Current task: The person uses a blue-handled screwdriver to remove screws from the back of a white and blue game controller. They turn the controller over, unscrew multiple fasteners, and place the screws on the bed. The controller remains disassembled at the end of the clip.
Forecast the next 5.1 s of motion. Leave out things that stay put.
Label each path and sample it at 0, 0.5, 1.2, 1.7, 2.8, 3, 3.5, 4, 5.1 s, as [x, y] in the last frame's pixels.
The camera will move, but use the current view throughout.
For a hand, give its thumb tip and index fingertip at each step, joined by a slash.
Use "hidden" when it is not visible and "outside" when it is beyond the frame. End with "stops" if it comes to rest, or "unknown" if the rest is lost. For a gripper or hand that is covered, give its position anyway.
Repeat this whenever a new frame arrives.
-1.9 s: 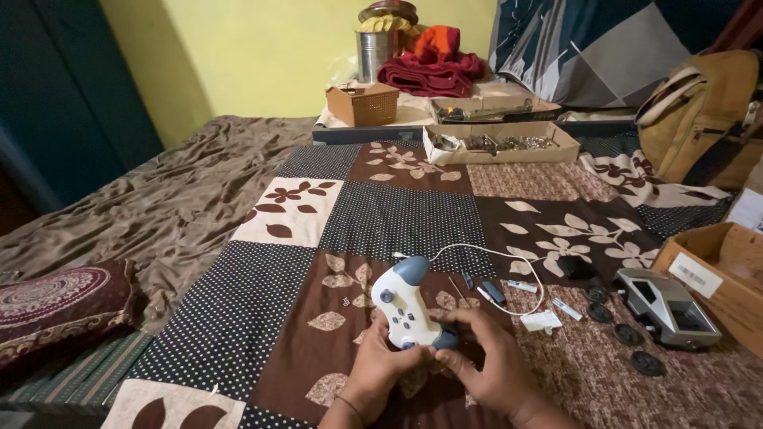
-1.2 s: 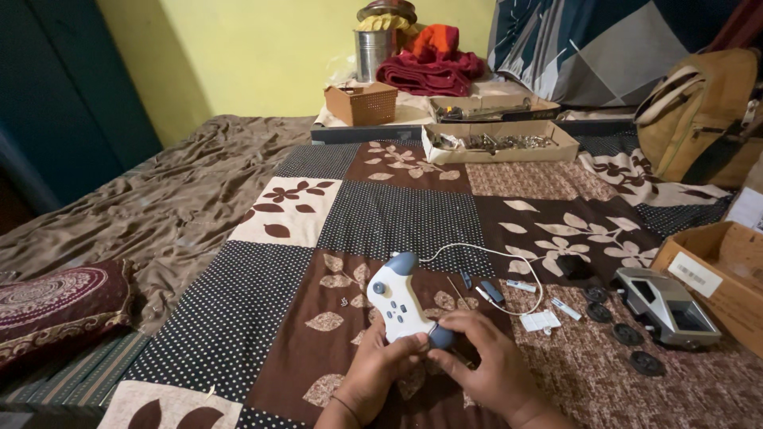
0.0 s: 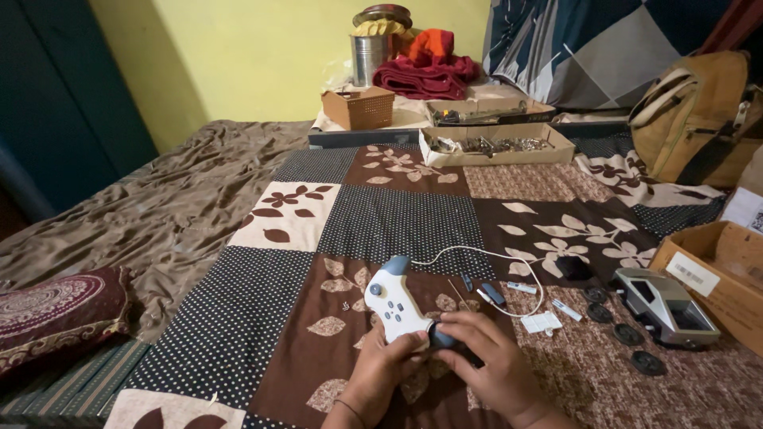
blue controller grip cap: [442, 337] [444, 337] [440, 336] [439, 336] [442, 415] hidden hidden hidden hidden
left hand: [418, 335]/[418, 321] [411, 334]/[414, 317] [416, 334]/[417, 318] [418, 336]/[417, 320] [417, 336]/[416, 325] [411, 331]/[405, 317] [409, 325]/[403, 312] [426, 333]/[408, 313] [416, 335]/[389, 324]
right hand: [437, 361]/[439, 329] [441, 357]/[441, 330] [437, 360]/[437, 329] [437, 356]/[437, 329] [452, 341]/[451, 329] [458, 351]/[456, 350] [448, 365]/[451, 363] [456, 326]/[456, 297] [458, 316]/[469, 282]

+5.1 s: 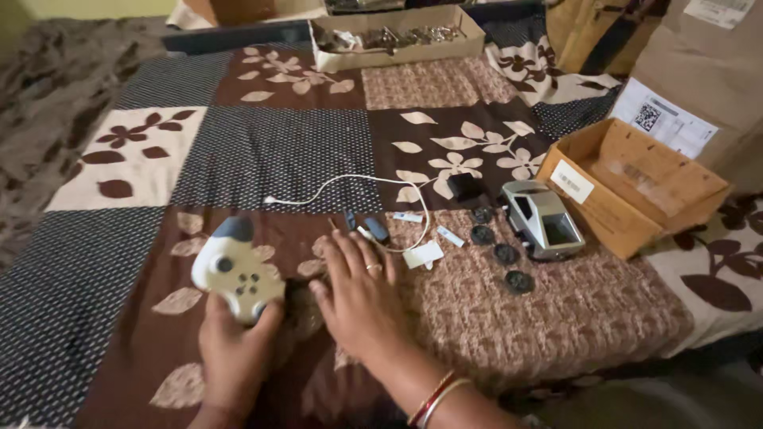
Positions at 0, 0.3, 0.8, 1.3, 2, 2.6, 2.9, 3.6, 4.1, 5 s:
white and blue game controller: [238, 274] [223, 301] [215, 281] [230, 279] [239, 273] [276, 282] [264, 274] outside outside outside
left hand: [276, 302]/[245, 293] [271, 325]/[233, 297] [265, 296]/[220, 292] [275, 288]/[224, 282] [281, 285]/[233, 281] [327, 278]/[276, 297] [317, 267]/[259, 284] outside outside outside
right hand: [312, 281]/[327, 238] [312, 274]/[324, 231] [317, 263]/[313, 231] [318, 262]/[310, 228] [324, 265]/[320, 236] [338, 228]/[336, 206] [348, 233]/[346, 208] outside outside outside

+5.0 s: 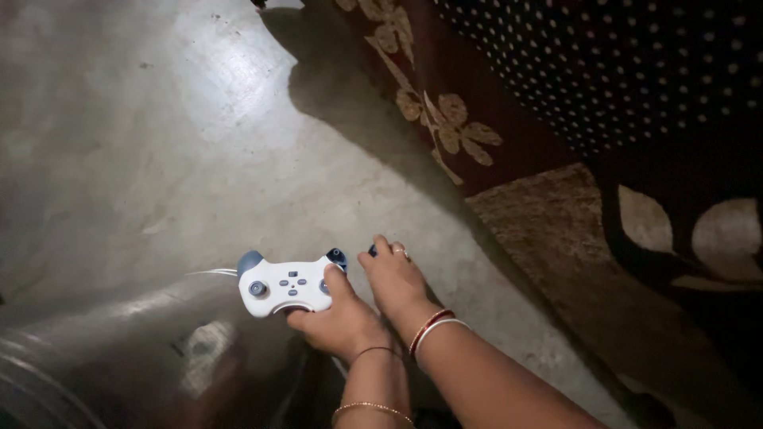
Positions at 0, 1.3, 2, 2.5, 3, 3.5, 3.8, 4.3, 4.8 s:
white and blue game controller: [291, 284] outside hidden outside [694, 28] outside outside outside outside
blue controller grip cap: [373, 250] [176, 342] hidden outside outside outside outside outside outside
left hand: [332, 267]/[315, 291] outside unknown
right hand: [386, 295]/[367, 260] [129, 368]/[125, 304] unknown

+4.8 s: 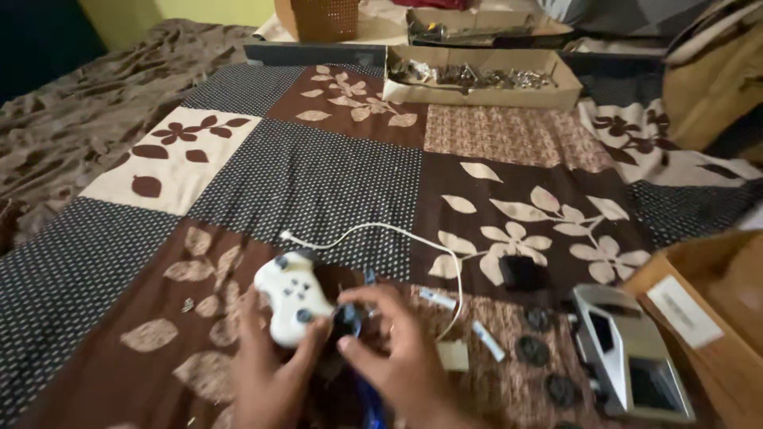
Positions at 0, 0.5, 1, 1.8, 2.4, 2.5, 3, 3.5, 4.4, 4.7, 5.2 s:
white and blue game controller: [294, 296] [296, 305] [315, 285] [299, 259] [295, 259] [296, 261] [295, 259] [295, 260] [299, 255] [307, 258] [298, 258]
blue controller grip cap: [348, 319] [396, 325] [384, 327] [343, 283] [337, 286] [338, 286] [338, 285] [341, 288] [335, 283] [339, 285] [331, 287]
left hand: [320, 324]/[259, 285] [320, 342]/[312, 321] [317, 324]/[339, 292] [308, 290]/[320, 266] [305, 290]/[315, 264] [307, 289]/[317, 264] [306, 285]/[317, 265] [306, 286]/[316, 266] [308, 277]/[318, 266] [309, 280]/[326, 270] [306, 283]/[321, 263]
right hand: [344, 342]/[344, 303] [383, 331]/[390, 305] [394, 337]/[383, 299] [351, 299]/[342, 269] [334, 296]/[341, 266] [336, 294]/[340, 266] [335, 302]/[340, 266] [337, 301]/[341, 271] [334, 299]/[337, 266] [338, 295]/[342, 265] [328, 302]/[331, 271]

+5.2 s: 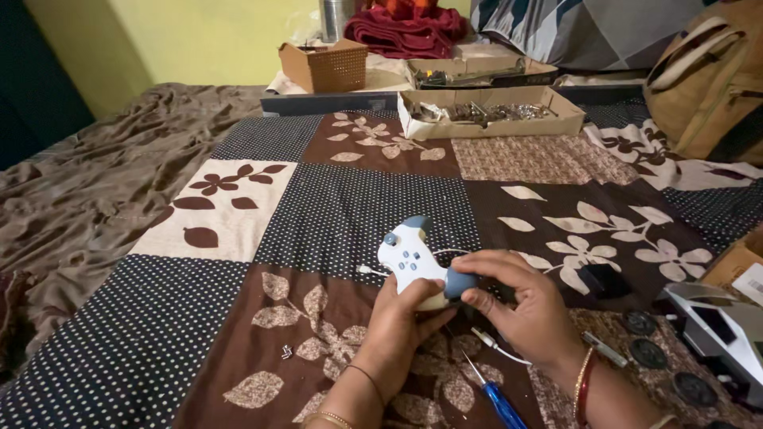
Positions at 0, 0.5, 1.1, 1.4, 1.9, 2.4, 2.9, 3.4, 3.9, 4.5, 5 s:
white and blue game controller: [412, 262] [413, 261] [412, 262] [409, 260] [411, 258] [419, 251] [428, 255] [424, 253] [418, 255] [417, 255] [420, 249]
left hand: [434, 283]/[430, 268] [433, 283]/[430, 272] [436, 282]/[425, 273] [440, 288]/[423, 272] [445, 289]/[421, 270] [444, 291]/[425, 262] [433, 266]/[439, 262] [432, 276]/[433, 261] [436, 272]/[431, 262] [453, 299]/[430, 267] [461, 302]/[438, 258]
right hand: [461, 299]/[455, 268] [462, 301]/[452, 273] [463, 305]/[452, 280] [464, 303]/[453, 279] [465, 306]/[454, 274] [467, 300]/[464, 259] [469, 299]/[468, 262] [465, 306]/[464, 270] [461, 308]/[462, 272] [464, 312]/[457, 275] [482, 291]/[475, 262]

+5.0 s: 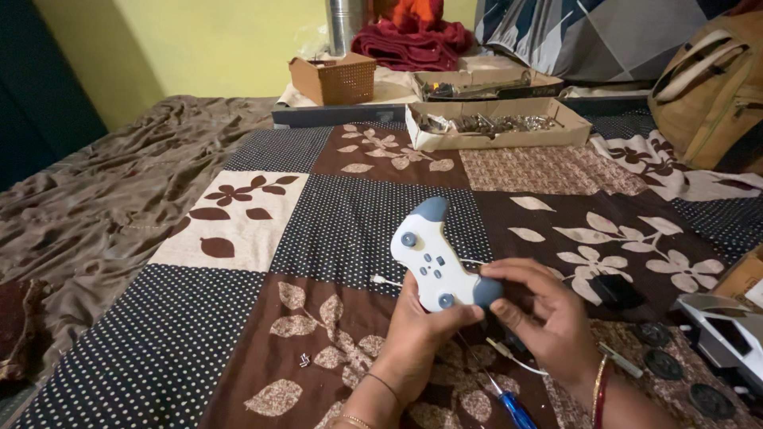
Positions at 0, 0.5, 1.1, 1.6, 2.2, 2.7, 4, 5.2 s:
white and blue game controller: [433, 260] [438, 267] [433, 267] [438, 270] [440, 265] [432, 262] [456, 276] [460, 289]
left hand: [474, 313]/[449, 269] [479, 314]/[450, 268] [474, 318]/[453, 277] [477, 319]/[460, 280] [480, 317]/[456, 277] [465, 296]/[449, 277] [481, 310]/[423, 246] [481, 315]/[469, 261]
right hand: [494, 302]/[487, 273] [491, 304]/[489, 282] [491, 306]/[486, 279] [488, 308]/[487, 286] [489, 300]/[486, 283] [484, 309]/[472, 277] [492, 287]/[486, 270] [499, 289]/[487, 276]

